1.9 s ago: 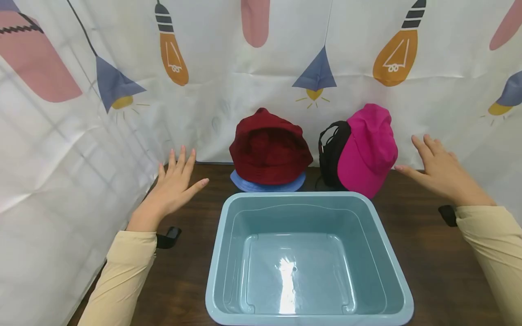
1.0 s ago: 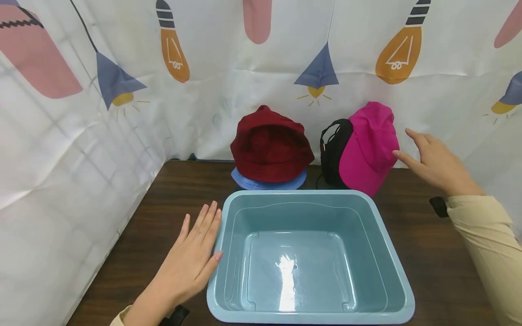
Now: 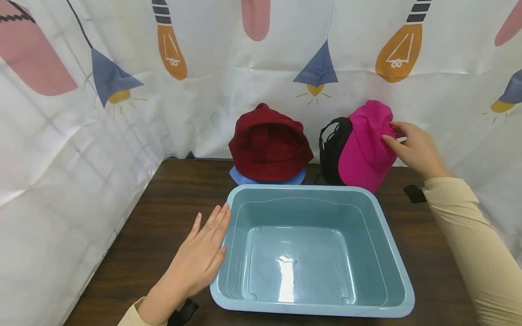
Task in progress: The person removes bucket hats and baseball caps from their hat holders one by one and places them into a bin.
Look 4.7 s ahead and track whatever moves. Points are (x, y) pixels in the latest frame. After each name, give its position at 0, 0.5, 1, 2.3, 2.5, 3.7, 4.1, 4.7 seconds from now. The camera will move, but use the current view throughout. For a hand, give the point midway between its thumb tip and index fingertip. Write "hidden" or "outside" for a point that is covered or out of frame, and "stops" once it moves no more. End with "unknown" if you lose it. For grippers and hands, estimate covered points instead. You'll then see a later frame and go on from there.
pink baseball cap: (368, 146) (368, 146) (371, 146) (382, 145) (383, 145) (391, 143) (381, 156) hidden
right hand: (382, 129) (380, 129) (386, 125) (396, 110) (399, 110) (413, 104) (404, 111) unknown

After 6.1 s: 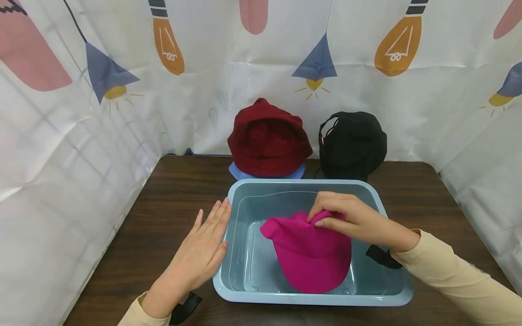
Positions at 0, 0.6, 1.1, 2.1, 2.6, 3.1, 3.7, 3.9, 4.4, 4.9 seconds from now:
right hand: (305, 228) (294, 241) (292, 248) (293, 242) (293, 242) (293, 240) (288, 230) (288, 219) (297, 193) (320, 174)

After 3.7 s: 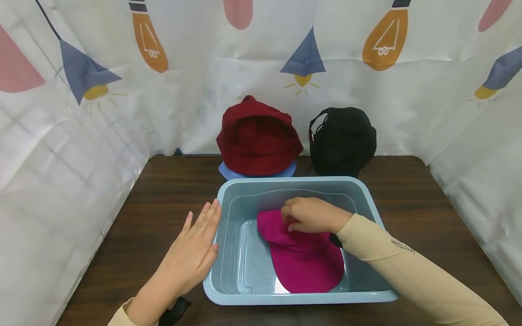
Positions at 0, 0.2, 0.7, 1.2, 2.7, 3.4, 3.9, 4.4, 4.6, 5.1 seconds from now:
right hand: (280, 230) (279, 218) (288, 192) (310, 172) (366, 129) (360, 132) (359, 132) (360, 131) (360, 130) (364, 128)

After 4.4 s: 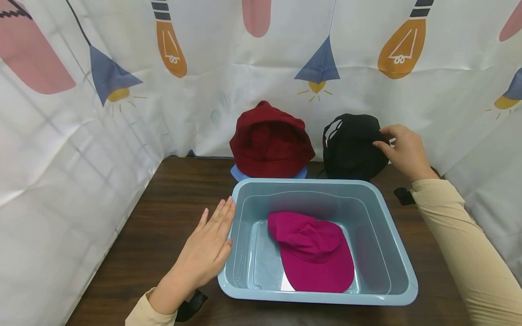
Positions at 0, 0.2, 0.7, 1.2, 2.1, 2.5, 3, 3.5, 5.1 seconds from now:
black baseball cap: (355, 147) (355, 147) (356, 148) (363, 147) (377, 146) (378, 148) (383, 151) (392, 147) (396, 146)
right hand: (374, 137) (374, 137) (378, 135) (388, 127) (407, 112) (407, 110) (409, 110) (419, 103) (425, 89)

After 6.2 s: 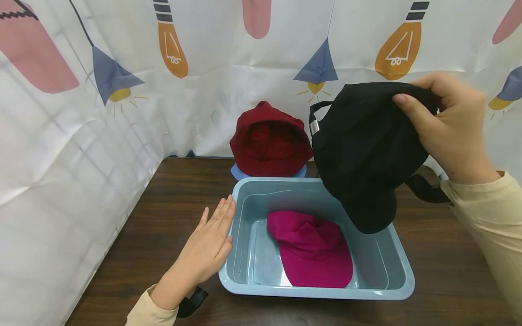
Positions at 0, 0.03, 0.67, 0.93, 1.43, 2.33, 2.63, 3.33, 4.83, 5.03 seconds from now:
black baseball cap: (368, 151) (366, 152) (347, 174) (337, 189) (327, 208) (317, 234) (317, 236) (314, 242) (304, 251) (303, 252)
right hand: (393, 95) (392, 97) (367, 121) (354, 138) (337, 161) (313, 201) (315, 206) (308, 221) (270, 229) (267, 228)

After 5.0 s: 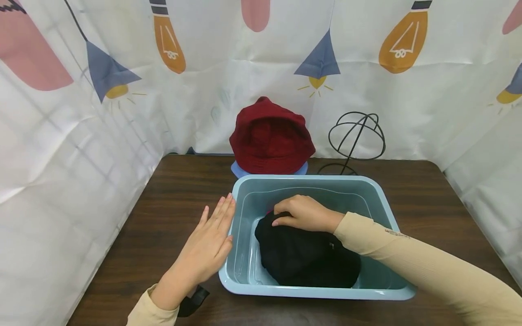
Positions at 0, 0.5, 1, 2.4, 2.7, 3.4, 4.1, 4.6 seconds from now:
right hand: (268, 227) (263, 228) (265, 230) (267, 205) (273, 190) (286, 161) (290, 128) (280, 118)

